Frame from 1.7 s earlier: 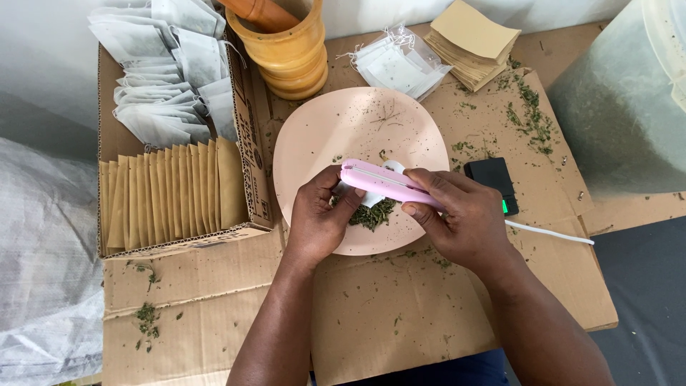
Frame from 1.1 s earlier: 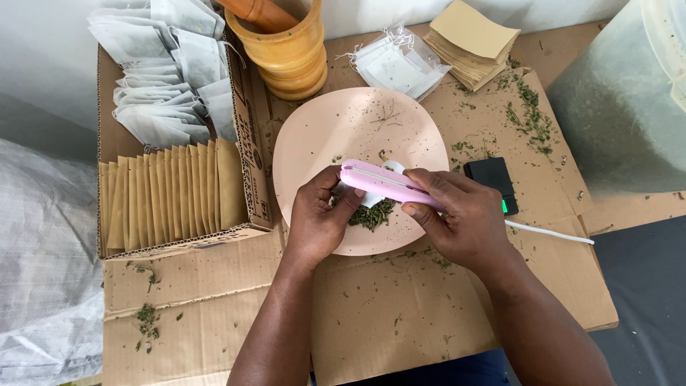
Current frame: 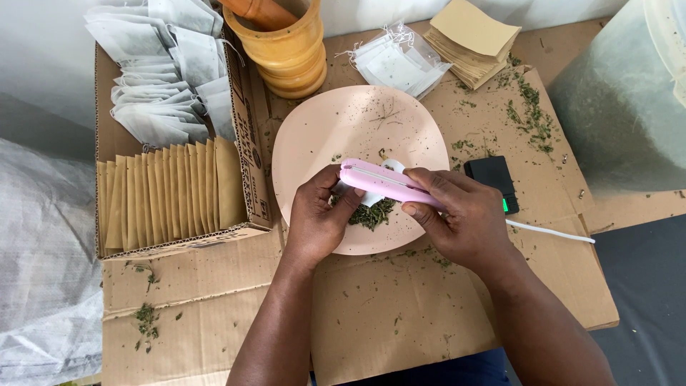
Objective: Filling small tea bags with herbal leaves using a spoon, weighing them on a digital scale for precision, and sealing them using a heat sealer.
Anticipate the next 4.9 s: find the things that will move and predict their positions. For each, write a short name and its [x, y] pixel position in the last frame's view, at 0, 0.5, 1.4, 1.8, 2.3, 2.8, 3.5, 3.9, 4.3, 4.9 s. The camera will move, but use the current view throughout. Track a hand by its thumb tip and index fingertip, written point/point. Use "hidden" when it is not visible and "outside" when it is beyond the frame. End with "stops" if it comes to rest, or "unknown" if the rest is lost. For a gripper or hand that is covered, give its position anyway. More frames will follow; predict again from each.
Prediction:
pink heat sealer: [412, 189] [411, 189] [410, 190] [410, 190] [449, 150] [514, 135] [510, 136] [516, 142] stops
white tea bag: [368, 195] [367, 195] [367, 195] [366, 195] [365, 189] [348, 179] [339, 175] [338, 178] [326, 190] [308, 253]
left hand: [360, 187]/[363, 172] [360, 188]/[363, 172] [359, 189]/[364, 177] [360, 188]/[364, 178] [356, 186]/[361, 182] [343, 177]/[347, 174] [336, 173]/[340, 163] [335, 175]/[336, 168] [321, 185]/[323, 175] [300, 248]/[295, 238]
right hand: [404, 200]/[405, 172] [403, 200]/[404, 171] [403, 202]/[404, 173] [404, 201]/[404, 173] [446, 171]/[458, 130] [507, 144]/[516, 134] [522, 132]/[529, 121] [552, 125]/[554, 112] [552, 126]/[553, 114] [548, 126]/[547, 116]

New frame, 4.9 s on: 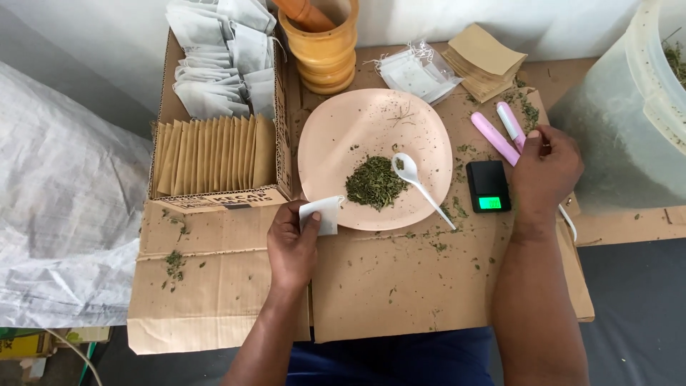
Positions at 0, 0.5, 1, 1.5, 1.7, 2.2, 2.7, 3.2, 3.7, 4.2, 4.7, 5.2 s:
brown paper envelope: [486, 49] [486, 49] [486, 49] [486, 49] [486, 49] [486, 49] [481, 47] [483, 49] [487, 51] [452, 72] [369, 152] [369, 148]
left hand: [315, 214]/[311, 206] [318, 215]/[309, 194] [318, 217]/[300, 191] [306, 210]/[290, 187] [311, 196]/[303, 177] [335, 151]/[328, 128] [336, 144]/[333, 126] [334, 145]/[332, 129] [334, 144]/[333, 128] [340, 150]/[338, 135] [341, 152]/[322, 125] [336, 145]/[335, 134]
right hand: [539, 135]/[539, 126] [536, 135]/[536, 127] [536, 136]/[535, 127] [535, 135]/[534, 126] [535, 135]/[532, 127] [518, 129]/[523, 119] [495, 80]/[496, 57] [494, 91]/[489, 70] [507, 71]/[501, 66] [482, 81]/[474, 89] [399, 160]/[389, 165] [420, 165]/[419, 148]

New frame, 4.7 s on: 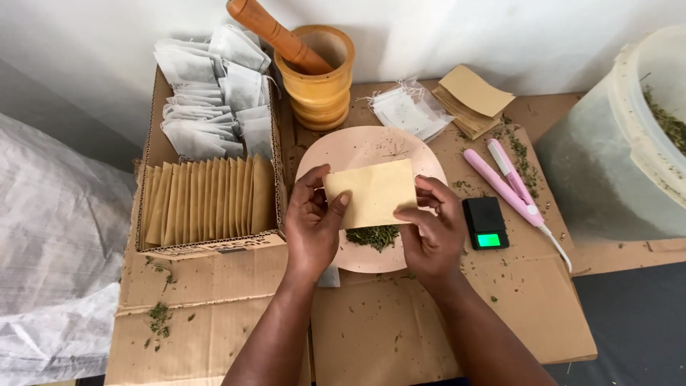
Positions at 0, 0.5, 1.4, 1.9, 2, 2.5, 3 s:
brown paper envelope: [371, 194] [371, 189] [370, 188] [370, 189] [372, 188] [382, 194] [389, 200]
left hand: [344, 197]/[324, 170] [340, 192]/[340, 182] [341, 193]/[339, 184] [343, 193]/[343, 185] [342, 194]/[344, 186] [352, 197]/[356, 193] [361, 205]/[366, 203]
right hand: [405, 208]/[396, 214] [426, 211]/[424, 193] [419, 201]/[413, 185] [414, 203]/[410, 189] [416, 202]/[413, 189] [418, 200]/[419, 189] [418, 202]/[425, 189]

